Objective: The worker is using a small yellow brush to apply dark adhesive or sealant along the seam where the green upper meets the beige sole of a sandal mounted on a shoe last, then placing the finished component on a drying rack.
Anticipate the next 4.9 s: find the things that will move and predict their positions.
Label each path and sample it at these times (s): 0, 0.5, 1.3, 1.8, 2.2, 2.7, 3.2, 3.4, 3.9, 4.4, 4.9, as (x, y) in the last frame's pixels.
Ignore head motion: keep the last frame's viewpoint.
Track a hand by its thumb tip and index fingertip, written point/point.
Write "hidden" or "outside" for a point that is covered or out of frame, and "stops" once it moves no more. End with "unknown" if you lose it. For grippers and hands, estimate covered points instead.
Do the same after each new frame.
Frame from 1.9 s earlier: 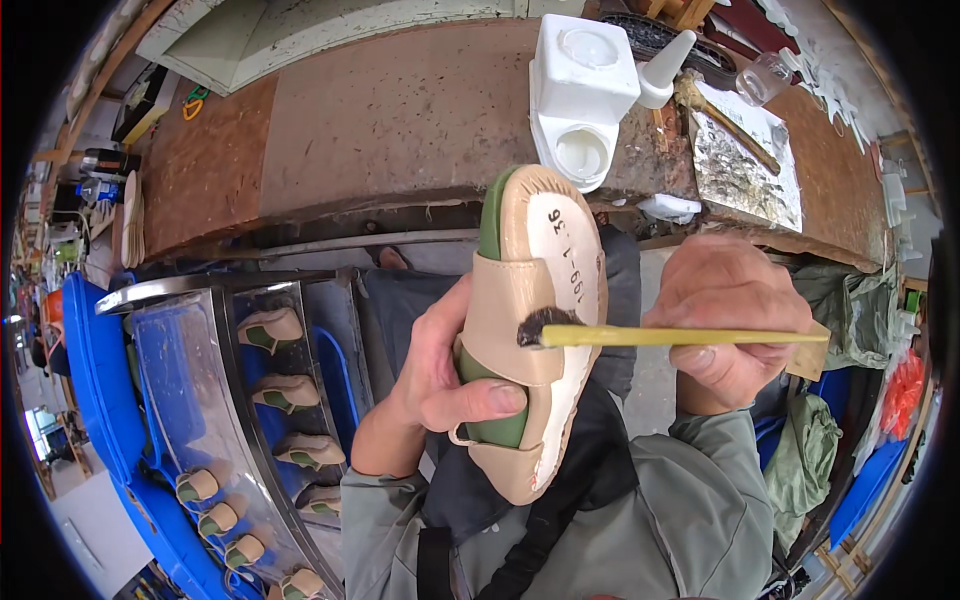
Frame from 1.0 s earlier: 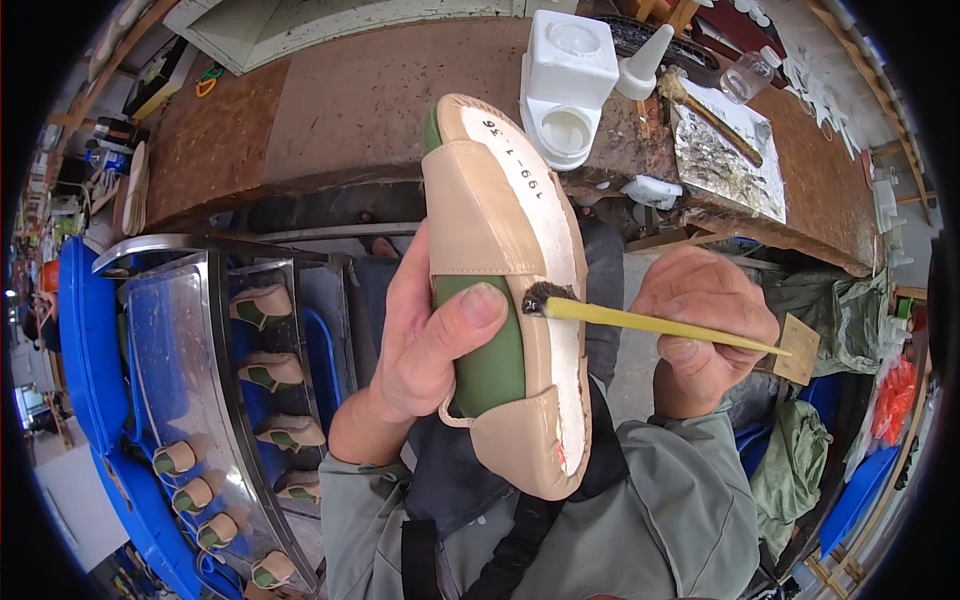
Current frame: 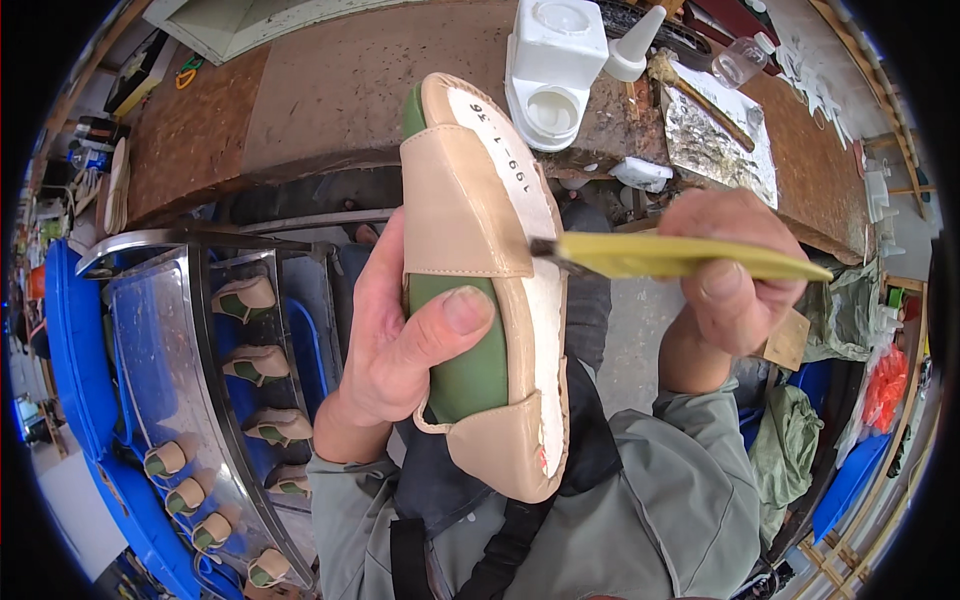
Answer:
yellow glue brush: (678, 258) (634, 336) (634, 413) (612, 402) (629, 378) (652, 367) (659, 456) (605, 359) (617, 287) (814, 224) (599, 128)
beige sandal on green last: (486, 288) (453, 251) (473, 279) (499, 308) (514, 320) (455, 265) (401, 249) (384, 269) (395, 316) (411, 327) (273, 355)
left hand: (480, 299)/(475, 201) (414, 249)/(430, 161) (402, 201)/(458, 175) (469, 221)/(525, 223) (484, 231)/(544, 232) (375, 204)/(432, 154) (287, 224)/(353, 154) (291, 291)/(341, 181) (279, 335)/(344, 230) (349, 277)/(434, 271) (232, 371)/(245, 332)
right hand: (671, 281)/(680, 241) (628, 361)/(635, 322) (631, 433)/(633, 398) (620, 426)/(604, 383) (646, 404)/(620, 373) (675, 418)/(672, 393) (644, 429)/(647, 416) (594, 404)/(588, 376) (637, 314)/(610, 277) (817, 231)/(799, 219) (616, 120)/(594, 113)

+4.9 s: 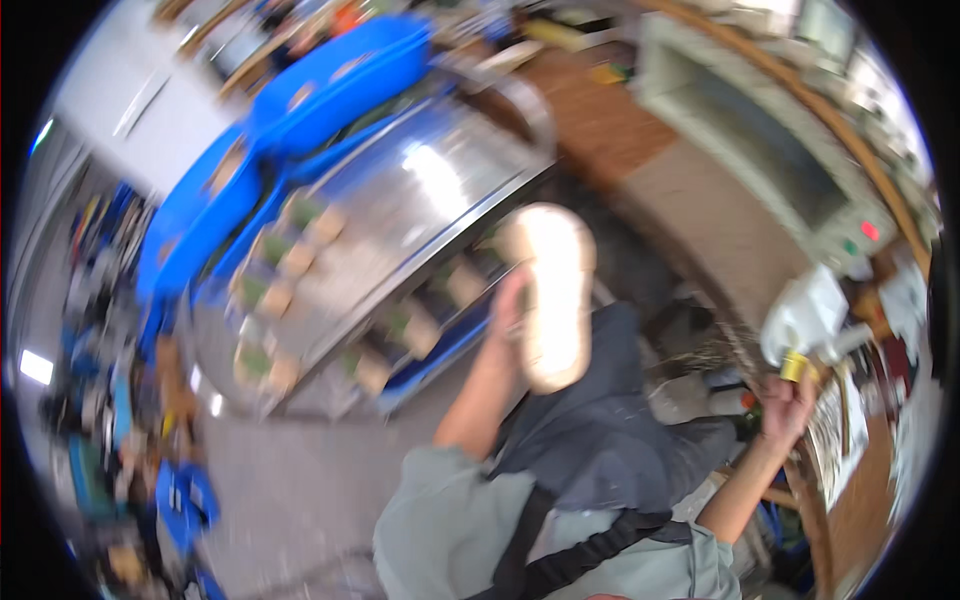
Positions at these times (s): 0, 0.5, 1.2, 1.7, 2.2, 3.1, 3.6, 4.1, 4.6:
yellow glue brush: (794, 367) (835, 334) (895, 423) (871, 418) (818, 344) (723, 282) (729, 294) (758, 331) (814, 372)
beige sandal on green last: (550, 297) (728, 60) hidden hidden hidden hidden hidden hidden hidden
beige sandal on green last, red-printed insole: (314, 217) (314, 217) (314, 217) (314, 217) (314, 217) (327, 208) (679, 268) (678, 324) (734, 318)
left hand: (518, 270)/(547, 265) (702, 5)/(733, 19) unknown
right hand: (804, 369)/(797, 358) (845, 338)/(837, 333) (901, 422)/(898, 416) (876, 425)/(873, 412) (832, 353)/(828, 337) (721, 296)/(703, 297) (735, 289)/(699, 263) (765, 337)/(751, 326) (815, 366)/(809, 366)

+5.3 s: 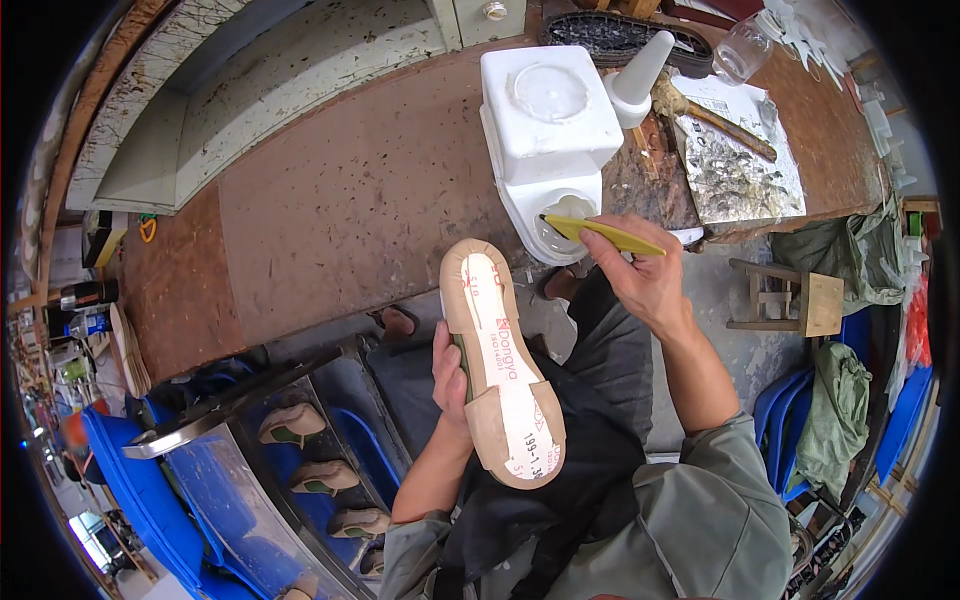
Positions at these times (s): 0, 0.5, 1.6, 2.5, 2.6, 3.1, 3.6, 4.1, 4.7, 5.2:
yellow glue brush: (603, 234) (621, 298) (655, 555) (669, 558) (671, 557) (671, 576) (677, 576) (668, 596) (675, 588) (651, 582)
beige sandal on green last, red-printed insole: (501, 363) (506, 391) (530, 533) (549, 593) outside outside outside outside outside outside
left hand: (503, 367)/(450, 361) (498, 420)/(471, 370) (521, 454)/(513, 522) (550, 481)/(544, 552) (551, 491)/(548, 560) (551, 523)/(547, 581) (543, 546)/outside (537, 540)/outside (531, 525)/outside (528, 506)/(511, 599)
right hand: (593, 237)/(593, 223) (618, 294)/(613, 283) (646, 559)/(656, 549) (660, 561)/(672, 556) (661, 562)/(676, 554) (664, 583)/(672, 574) (677, 585)/(683, 568) (672, 599)/(676, 587) (652, 583)/(673, 592) (637, 590)/(655, 588)

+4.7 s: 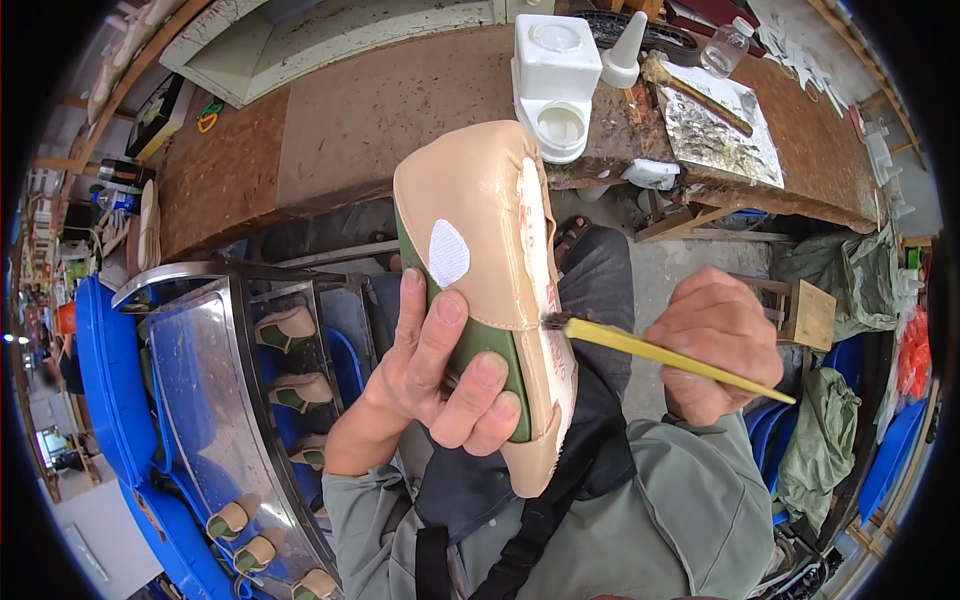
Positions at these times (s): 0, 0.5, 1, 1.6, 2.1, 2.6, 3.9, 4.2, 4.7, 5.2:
yellow glue brush: (667, 357) (635, 328) (613, 132) (595, 139) (573, 173) (598, 317) (653, 387) (660, 384) (669, 377) (687, 370)
beige sandal on green last, red-printed insole: (489, 304) (487, 287) (471, 224) (472, 211) (474, 184) (465, 225) (524, 319) (531, 327) (549, 344) (564, 342)
left hand: (504, 313)/(505, 381) (503, 294)/(471, 342) (465, 213)/(419, 183) (434, 211)/(428, 175) (493, 195)/(435, 175) (485, 223)/(417, 209) (533, 314)/(475, 233) (551, 344)/(509, 250) (584, 415)/(581, 314) (575, 431)/(601, 382)
right hand: (639, 370)/(663, 336) (620, 360)/(639, 322) (605, 132)/(602, 131) (588, 132)/(585, 138) (559, 183)/(563, 163) (584, 333)/(585, 299) (640, 410)/(648, 377) (651, 407)/(659, 375) (669, 410)/(669, 364) (685, 400)/(686, 358)

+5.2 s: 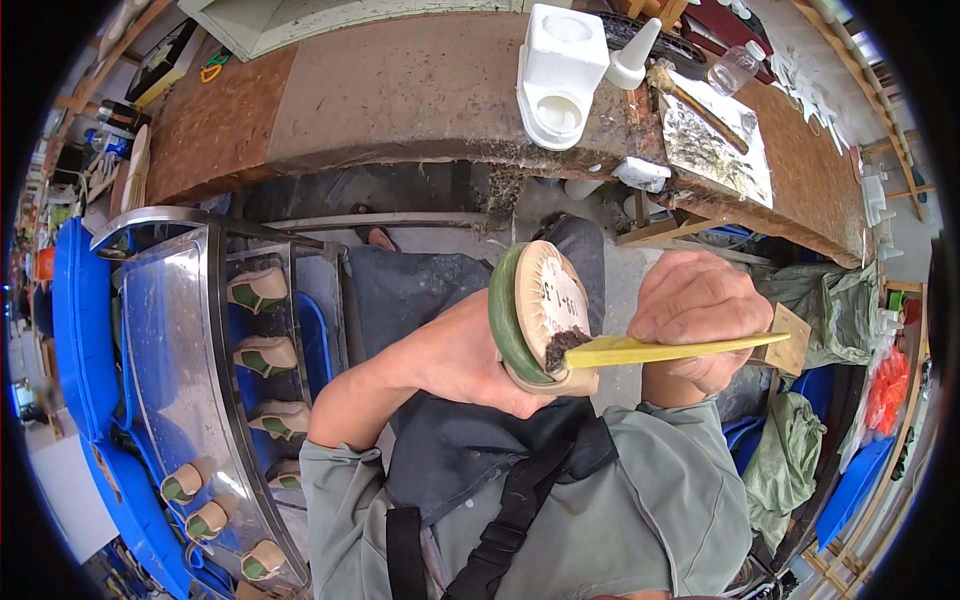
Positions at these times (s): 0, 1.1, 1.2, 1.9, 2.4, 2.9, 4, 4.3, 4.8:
yellow glue brush: (667, 349) (676, 294) (674, 285) (671, 352) (666, 346) (666, 367) (594, 122) (573, 116) (589, 168)
beige sandal on green last, red-printed insole: (542, 316) (470, 241) (463, 236) (429, 214) (482, 232) (486, 214) (481, 185) (480, 189) (481, 227)
left hand: (544, 408)/(575, 362) (479, 227)/(422, 168) (473, 221)/(414, 168) (421, 194)/(376, 168) (477, 232)/(413, 149) (532, 285)/(512, 191) (458, 173)/(477, 155) (457, 196)/(476, 156) (460, 265)/(472, 181)
right hand: (664, 379)/(668, 336) (678, 332)/(673, 282) (671, 328)/(668, 275) (666, 379)/(656, 358) (691, 408)/(677, 377) (693, 308)/(682, 300) (593, 114)/(588, 117) (571, 113)/(568, 107) (577, 182)/(583, 155)

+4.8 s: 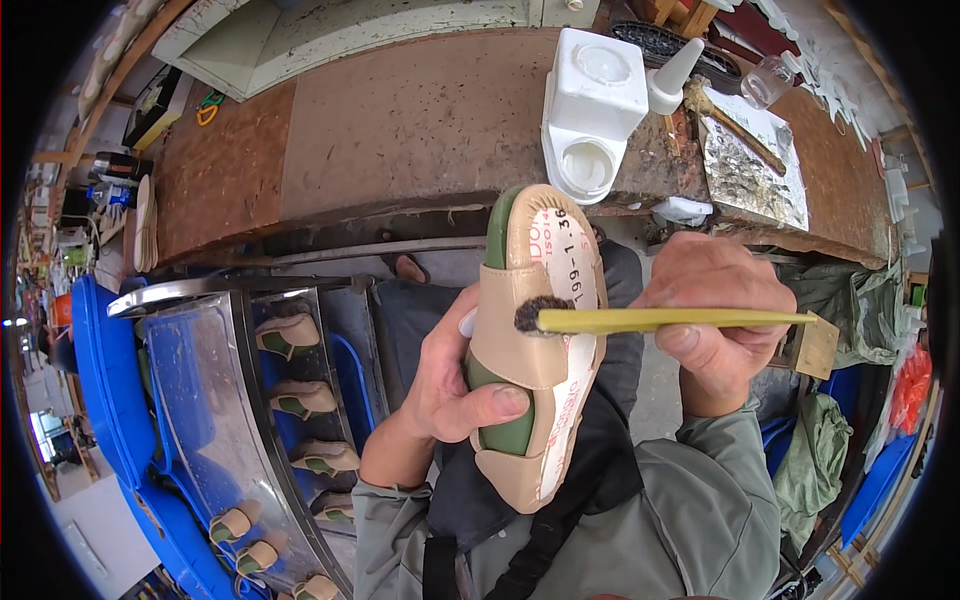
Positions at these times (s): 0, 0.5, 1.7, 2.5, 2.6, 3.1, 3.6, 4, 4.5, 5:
yellow glue brush: (665, 318) (676, 365) (681, 460) (703, 437) (700, 446) (653, 175) (649, 157) (643, 163) (643, 283) (646, 455)
beige sandal on green last, red-printed insole: (537, 345) (539, 390) (523, 425) (525, 430) (535, 421) (447, 316) (475, 231) (487, 214) (500, 242) (489, 343)
left hand: (521, 400)/(521, 279) (519, 428)/(529, 301) (517, 455)/(501, 321) (524, 469)/(504, 327) (525, 454)/(515, 318) (390, 297)/(437, 245) (430, 199)/(457, 186) (449, 181)/(461, 169) (455, 217)/(478, 176) (423, 303)/(454, 238)
right hand: (650, 333)/(659, 300) (670, 386)/(677, 355) (670, 489)/(679, 466) (687, 459)/(704, 435) (692, 453)/(705, 425) (664, 156)/(649, 149) (640, 153)/(636, 149) (634, 163)/(630, 162) (633, 294)/(634, 272) (632, 466)/(639, 440)

